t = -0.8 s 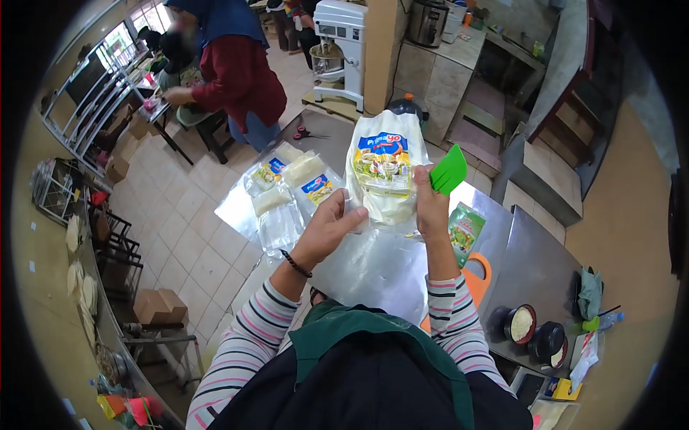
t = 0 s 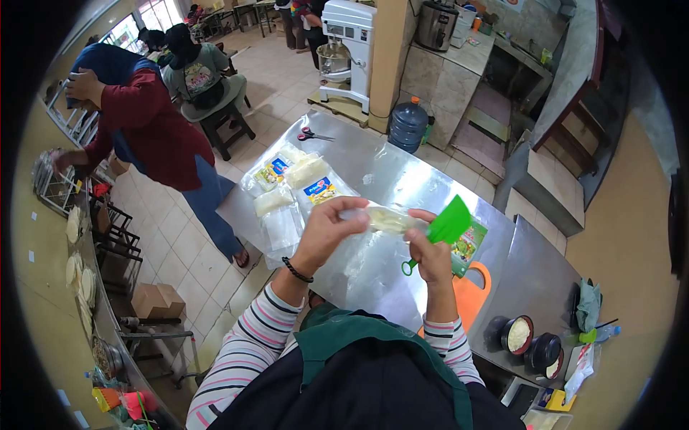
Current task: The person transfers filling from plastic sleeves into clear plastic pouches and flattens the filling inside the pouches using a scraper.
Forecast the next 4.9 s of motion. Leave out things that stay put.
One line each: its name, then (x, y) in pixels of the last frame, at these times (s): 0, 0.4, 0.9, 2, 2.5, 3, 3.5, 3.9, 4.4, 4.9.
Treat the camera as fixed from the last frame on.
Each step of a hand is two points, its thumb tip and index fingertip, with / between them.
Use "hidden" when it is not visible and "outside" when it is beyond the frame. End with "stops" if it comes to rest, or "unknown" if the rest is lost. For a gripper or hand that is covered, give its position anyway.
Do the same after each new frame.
clear plastic pouch of creamy filling: (385, 220) (377, 228) (403, 232) (379, 236) (375, 228) (374, 233) (373, 233) (373, 237) (367, 233) (367, 233)
green plastic scraper spatula: (444, 229) (424, 245) (441, 208) hidden (357, 237) (353, 245) (349, 254) (351, 226) (388, 255) (371, 245)
left hand: (358, 211)/(365, 205) (355, 235)/(340, 235) (380, 254)/(389, 235) (351, 276)/(346, 258) (382, 206)/(382, 190) (356, 261)/(358, 249) (344, 282)/(348, 268) stops
right hand: (408, 233)/(413, 213) (403, 235)/(405, 231) (419, 209)/(417, 198) (360, 256)/(359, 250) (361, 241)/(360, 235) (343, 267)/(347, 266) (355, 255)/(356, 256) (356, 229)/(357, 229) (389, 261)/(390, 262) (372, 250)/(374, 253)

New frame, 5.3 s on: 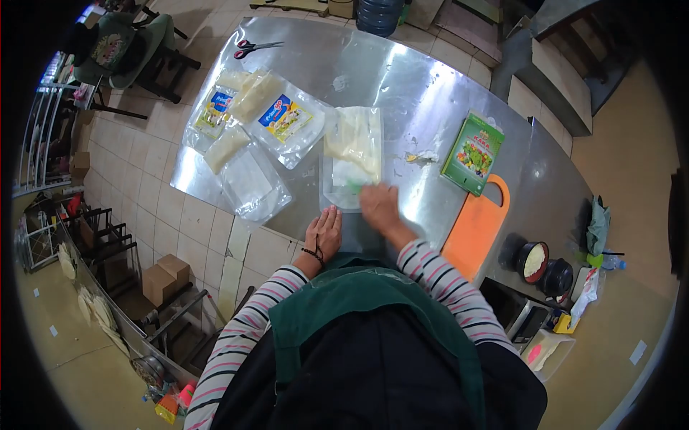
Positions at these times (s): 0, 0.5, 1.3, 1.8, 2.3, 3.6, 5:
clear plastic pouch of creamy filling: (352, 158) (354, 155) (359, 187) (357, 187) hidden (350, 201) (58, 172)
green plastic scraper spatula: (358, 189) (367, 189) (378, 180) (356, 167) (382, 183) (419, 218) (419, 218)
left hand: (336, 227)/(339, 211) (355, 188)/(333, 170) (354, 220)/(336, 196) (353, 219)/(336, 195) unknown
right hand: (362, 194)/(366, 196) (367, 198)/(370, 197) (373, 184)/(373, 182) (347, 162)/(344, 160) (382, 188)/(379, 186) (366, 228)/(374, 201) (64, 170)/(55, 166)

